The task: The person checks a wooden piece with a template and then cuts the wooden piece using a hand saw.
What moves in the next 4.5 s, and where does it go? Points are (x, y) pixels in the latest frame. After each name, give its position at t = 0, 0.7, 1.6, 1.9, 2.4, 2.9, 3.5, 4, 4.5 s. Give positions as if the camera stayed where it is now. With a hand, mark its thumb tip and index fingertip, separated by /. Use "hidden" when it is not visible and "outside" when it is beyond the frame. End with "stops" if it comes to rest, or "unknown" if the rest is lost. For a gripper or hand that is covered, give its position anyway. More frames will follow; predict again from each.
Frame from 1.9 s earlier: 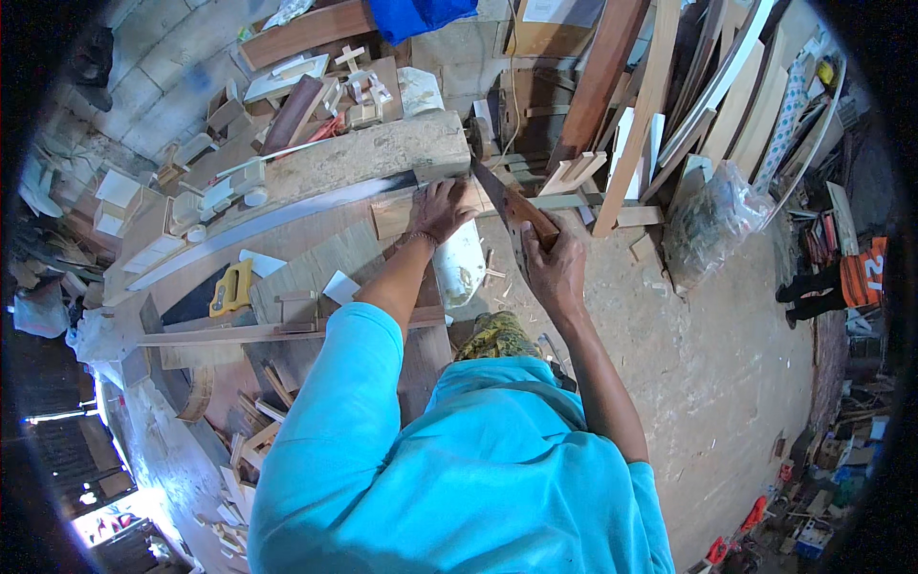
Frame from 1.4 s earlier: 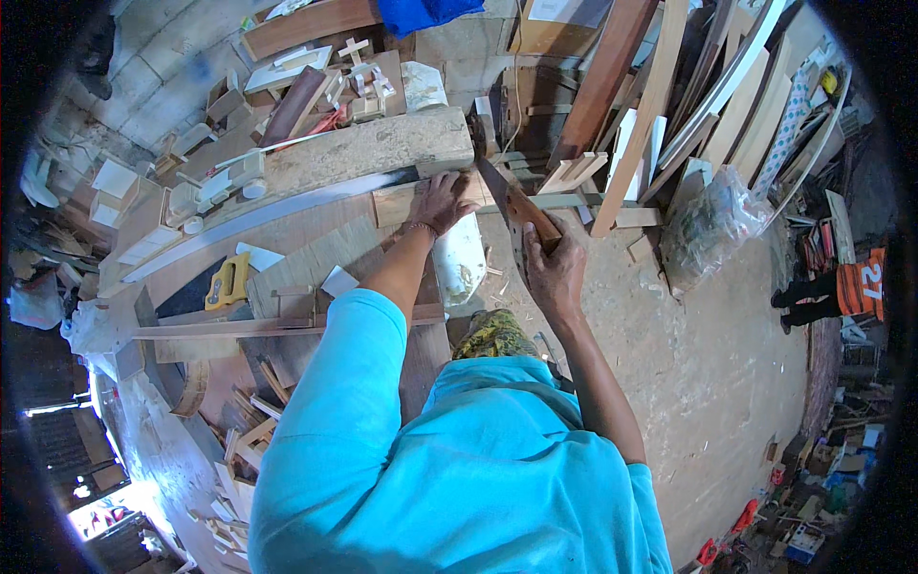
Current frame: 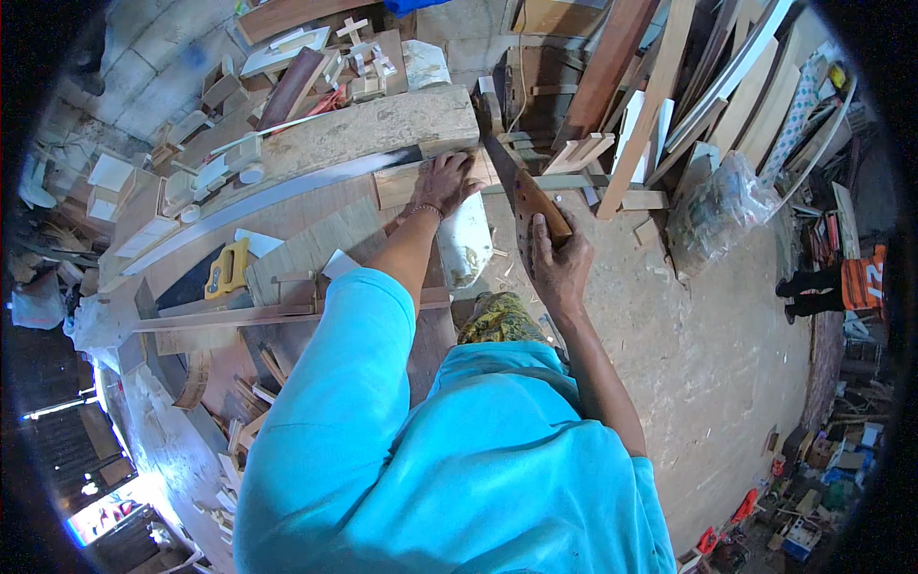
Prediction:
hand saw with brown wooden handle: (522, 191) (520, 191) (513, 199) (511, 178) (506, 183) (516, 190) (499, 169) (503, 172) (512, 166)
left hand: (483, 188)/(471, 163) (482, 186)/(474, 158) (472, 189)/(464, 165) (476, 186)/(464, 166) (469, 190)/(464, 169) (478, 192)/(471, 164) (472, 189)/(462, 164) (455, 184)/(461, 167) (474, 189)/(468, 163)
right hand: (541, 217)/(552, 208) (535, 224)/(545, 213) (520, 247)/(534, 226) (517, 210)/(529, 193) (516, 222)/(529, 204) (527, 233)/(539, 216) (498, 205)/(513, 185) (502, 218)/(516, 196) (514, 201)/(525, 184)

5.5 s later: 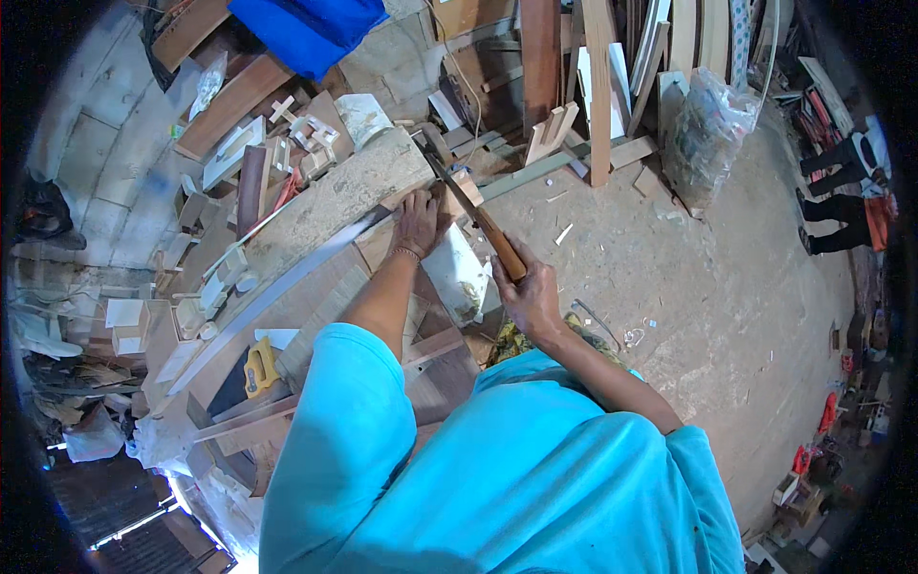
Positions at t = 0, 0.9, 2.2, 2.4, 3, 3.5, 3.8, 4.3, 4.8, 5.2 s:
hand saw with brown wooden handle: (475, 215) (469, 203) (472, 210) (462, 204) (459, 199) (469, 206) (464, 189) (468, 203) (467, 189) (472, 185)
right hand: (494, 261)/(505, 236) (480, 247)/(488, 219) (487, 256)/(498, 230) (477, 235)/(486, 211) (477, 237)/(483, 214) (489, 242)/(496, 220) (473, 214)/(475, 199) (486, 241)/(491, 218) (485, 200)/(486, 187) (479, 175)/(484, 180)

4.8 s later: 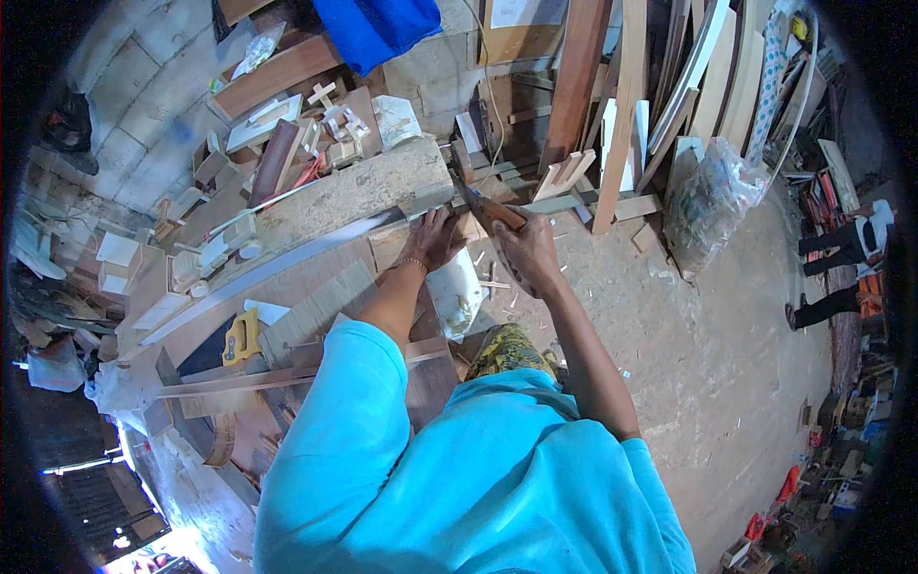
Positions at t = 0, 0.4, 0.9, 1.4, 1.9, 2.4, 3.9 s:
hand saw with brown wooden handle: (482, 210) (488, 207) (470, 188) (474, 227) (480, 205) (482, 232) (481, 213)
left hand: (462, 244)/(458, 214) (458, 241)/(449, 212) (458, 239)/(447, 208) (441, 231)/(441, 221) (460, 242)/(452, 213) stops
right hand: (497, 223)/(500, 212) (496, 199)/(499, 205) (464, 191)/(473, 190) (488, 276)/(498, 250) (490, 218)/(496, 211) (496, 281)/(507, 254) (498, 244)/(504, 222)

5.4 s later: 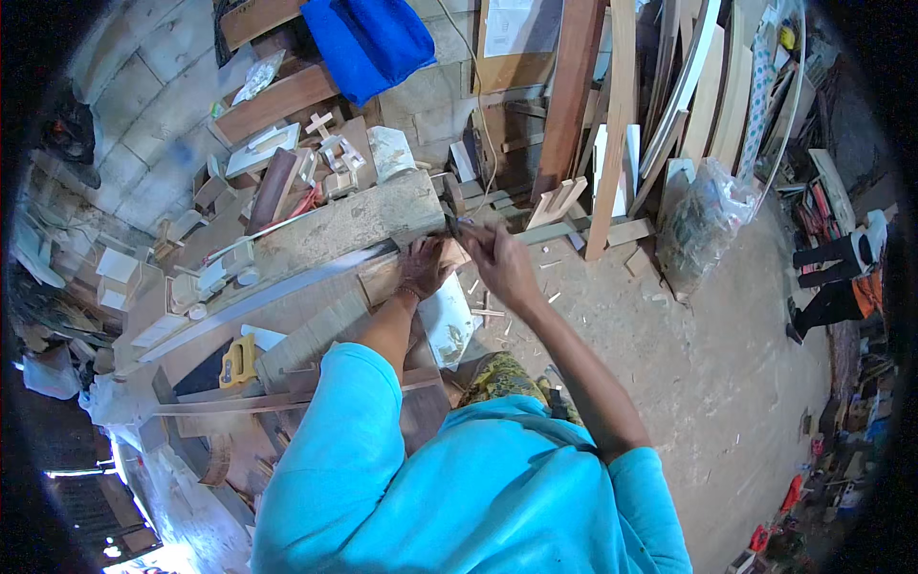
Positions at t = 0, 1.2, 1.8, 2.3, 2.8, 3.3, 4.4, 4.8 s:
hand saw with brown wooden handle: (468, 230) (472, 253) (486, 251) (548, 263) (681, 283) (596, 290) (514, 267) (507, 262)
short light wooden board: (417, 267) (412, 262) (412, 267) (467, 276) (495, 282) (531, 289) (414, 278) (417, 277)
left hand: (452, 268)/(443, 240) (450, 268)/(437, 242) (451, 276)/(447, 238) (461, 245)/(459, 237) (501, 252)/(492, 250) (533, 256)/(527, 258) (448, 278)/(438, 252) (445, 281)/(441, 254)
right hand: (472, 246)/(481, 231) (488, 292)/(496, 274) (516, 267)/(520, 256) (571, 297)/(572, 273) (717, 316)/(714, 298) (594, 278)/(593, 271) (532, 286)/(533, 277) (519, 286)/(522, 274)

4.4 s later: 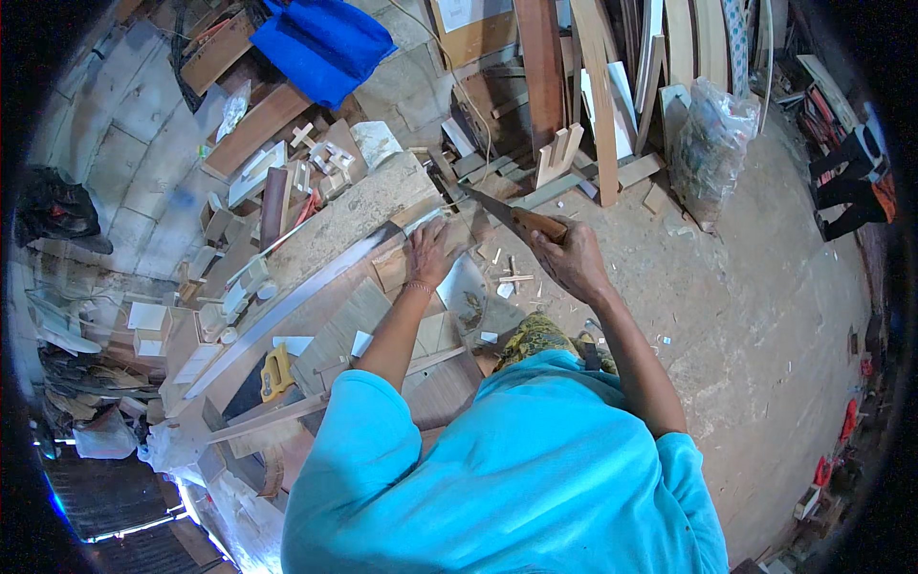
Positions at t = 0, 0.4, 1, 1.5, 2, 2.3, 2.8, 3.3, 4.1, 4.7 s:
hand saw with brown wooden handle: (514, 217) (503, 212) (480, 211) (473, 208) (469, 212) (470, 215) (468, 218) stops
right hand: (535, 232)/(536, 223) (520, 233)/(523, 222) (500, 233)/(503, 215) (494, 231)/(501, 211) (489, 243)/(495, 222) (488, 251)/(495, 226) (486, 257)/(494, 232) (487, 267)/(496, 237) stops

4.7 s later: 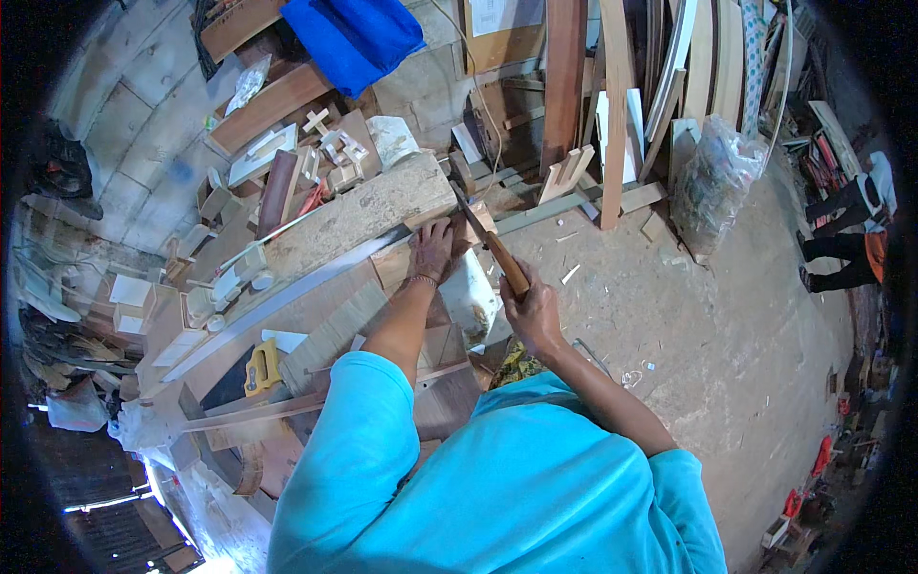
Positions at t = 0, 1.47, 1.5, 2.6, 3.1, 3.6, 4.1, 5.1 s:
hand saw with brown wooden handle: (488, 238) (492, 245) (493, 245) (474, 174) (488, 233) (501, 255) (489, 236) (492, 212)
right hand: (503, 282)/(515, 258) (510, 290)/(521, 267) (510, 290)/(521, 266) (476, 156)/(486, 162) (513, 272)/(522, 245) (521, 299)/(528, 272) (507, 274)/(514, 251) (507, 234)/(518, 207)

